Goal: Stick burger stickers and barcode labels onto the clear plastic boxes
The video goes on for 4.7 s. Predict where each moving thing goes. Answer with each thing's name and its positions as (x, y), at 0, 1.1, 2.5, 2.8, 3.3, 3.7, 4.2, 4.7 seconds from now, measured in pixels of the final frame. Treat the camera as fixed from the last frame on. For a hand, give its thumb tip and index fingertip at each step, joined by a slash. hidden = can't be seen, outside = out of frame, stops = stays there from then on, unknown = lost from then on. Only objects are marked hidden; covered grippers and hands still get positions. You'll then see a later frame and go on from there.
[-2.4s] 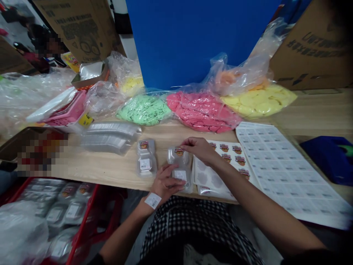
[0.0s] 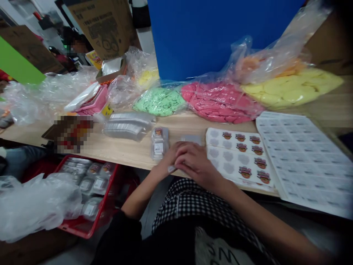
clear plastic box: (191, 143) (191, 143) (191, 143) (191, 143) (191, 143) (191, 143) (165, 137) (161, 140)
burger sticker: hidden hidden (253, 161) (199, 136) (190, 138) (191, 139) (159, 130) (158, 130)
white barcode label: (172, 169) (191, 158) (192, 156) (192, 156) (192, 156) (192, 156) (162, 142) (159, 146)
left hand: (191, 158)/(192, 143) (197, 172)/(191, 143) (195, 169)/(200, 160) (195, 169)/(200, 160) (196, 168)/(200, 160) (195, 168)/(200, 160) (167, 151)/(161, 134) (163, 152)/(161, 136)
right hand: (179, 160)/(178, 163) (190, 159)/(194, 158) (256, 154)/(256, 157) (201, 130)/(203, 133) (191, 134)/(192, 134) (195, 133)/(194, 126) (216, 132)/(214, 134) (265, 154)/(261, 155)

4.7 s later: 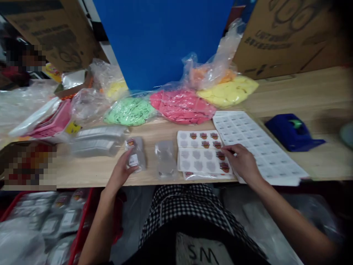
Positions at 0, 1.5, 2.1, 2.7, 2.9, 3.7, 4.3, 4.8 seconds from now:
burger sticker: hidden (197, 149) (163, 144) stops
left hand: (138, 166)/(134, 150) (172, 175)/(172, 165) (172, 177)/(172, 166) (172, 177)/(172, 166) (171, 175)/(172, 165) (229, 191)/(231, 187) (266, 186)/(262, 188) (267, 189)/(259, 190)
right hand: (223, 150)/(221, 151) (198, 144)/(199, 146) (163, 142)/(164, 142) (164, 144)/(165, 144) (170, 140)/(167, 135) (263, 183)/(251, 175) (278, 181)/(265, 175) (263, 188)/(251, 185)

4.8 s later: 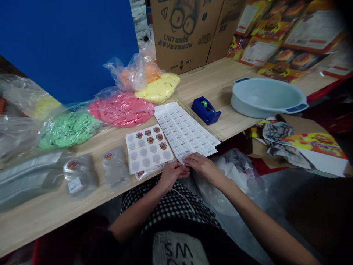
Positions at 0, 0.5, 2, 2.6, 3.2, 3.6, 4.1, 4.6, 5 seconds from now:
clear plastic box: (116, 167) (116, 167) (116, 167) (116, 167) (116, 167) (116, 167) (116, 167) (110, 171) (59, 190)
burger sticker: (108, 156) (108, 156) (108, 156) (108, 156) (108, 156) (108, 156) (108, 156) (101, 158) (54, 177)
white barcode label: hidden (183, 163) (146, 166) (119, 159) (110, 180) (111, 181) (112, 181) (106, 183) (51, 196)
left hand: (189, 166)/(188, 168) (187, 165)/(188, 169) (154, 170)/(158, 161) (118, 182)/(113, 165) (118, 190)/(102, 167) (119, 190)/(103, 167) (119, 190)/(109, 170) (112, 191)/(101, 173) (49, 207)/(43, 186)
right hand: (189, 166)/(183, 166) (189, 165)/(184, 167) (155, 166)/(148, 166) (119, 160)/(125, 160) (110, 177)/(116, 178) (112, 178)/(118, 178) (115, 168)/(117, 166) (133, 153)/(136, 155) (136, 158)/(138, 158)

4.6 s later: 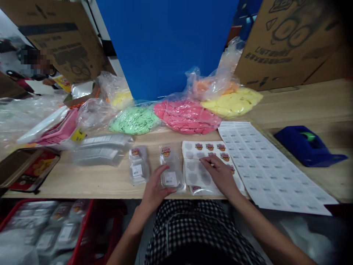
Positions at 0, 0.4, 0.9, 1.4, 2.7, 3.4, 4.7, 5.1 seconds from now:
clear plastic box: (170, 168) (135, 166) (138, 166) (140, 161) stops
burger sticker: (166, 152) (133, 154) (134, 154) (137, 149) stops
burger sticker: hidden hidden hidden (213, 156) (212, 156) (170, 153) stops
white barcode label: (170, 179) (134, 170) (136, 172) (138, 168) stops
left hand: (175, 190)/(166, 167) (134, 180)/(127, 159) (140, 180)/(131, 160) (164, 186)/(165, 173) (175, 192)/(180, 182) (176, 194)/(180, 183) (174, 188)/(178, 180) (258, 219)/(257, 220)
right hand: (203, 160)/(202, 163) (203, 166)/(201, 167) (216, 163)/(214, 159) (220, 151)/(216, 153) (213, 151)/(214, 155) (170, 150)/(171, 150) (223, 154)/(217, 151) (294, 210)/(284, 195)

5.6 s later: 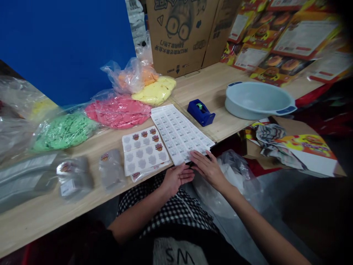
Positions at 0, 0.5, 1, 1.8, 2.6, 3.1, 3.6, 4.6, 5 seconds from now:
white barcode label: hidden hidden hidden hidden hidden (175, 166) (185, 168) (106, 181) (107, 182)
sheet of barcode labels: (179, 133) (179, 133) (178, 136) (178, 137) (178, 137) (178, 137) (177, 137) (178, 144) (178, 144)
left hand: (185, 163)/(190, 168) (187, 168)/(188, 168) (188, 167)/(191, 169) (191, 170)/(190, 168) (187, 178)/(187, 176) (187, 179)/(186, 167) (191, 179)/(192, 172) (116, 191)/(98, 170) (116, 191)/(98, 170)
right hand: (196, 167)/(189, 160) (196, 164)/(187, 159) (194, 170)/(187, 165) (190, 171)/(183, 169) (190, 157)/(186, 155) (194, 164)/(190, 160) (198, 166)/(192, 162) (107, 179)/(111, 179) (108, 180)/(114, 180)

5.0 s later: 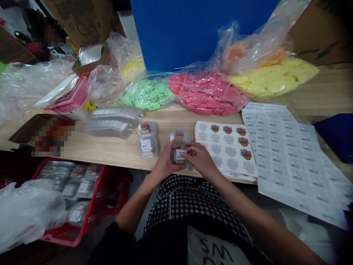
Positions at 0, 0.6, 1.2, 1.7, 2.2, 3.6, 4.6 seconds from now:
clear plastic box: (180, 148) (180, 148) (176, 140) (143, 138) (148, 137) stops
burger sticker: (179, 135) (179, 135) (172, 124) (142, 128) (146, 124) stops
white barcode label: (181, 155) (181, 153) (175, 151) (142, 144) (147, 142) stops
white barcode label: hidden hidden hidden hidden hidden outside (250, 156)
sheet of barcode labels: (292, 162) (292, 162) (292, 162) (292, 162) (292, 162) (298, 148) (293, 158)
left hand: (186, 167)/(177, 139) (186, 166)/(178, 140) (182, 164)/(164, 136) (148, 151)/(136, 129) (231, 169)/(239, 162) (352, 210)/(335, 208) (198, 159)/(195, 134)
right hand: (181, 153)/(184, 155) (178, 152)/(184, 144) (189, 146)/(186, 152) (220, 149)/(216, 151) outside outside (247, 155)/(241, 155)

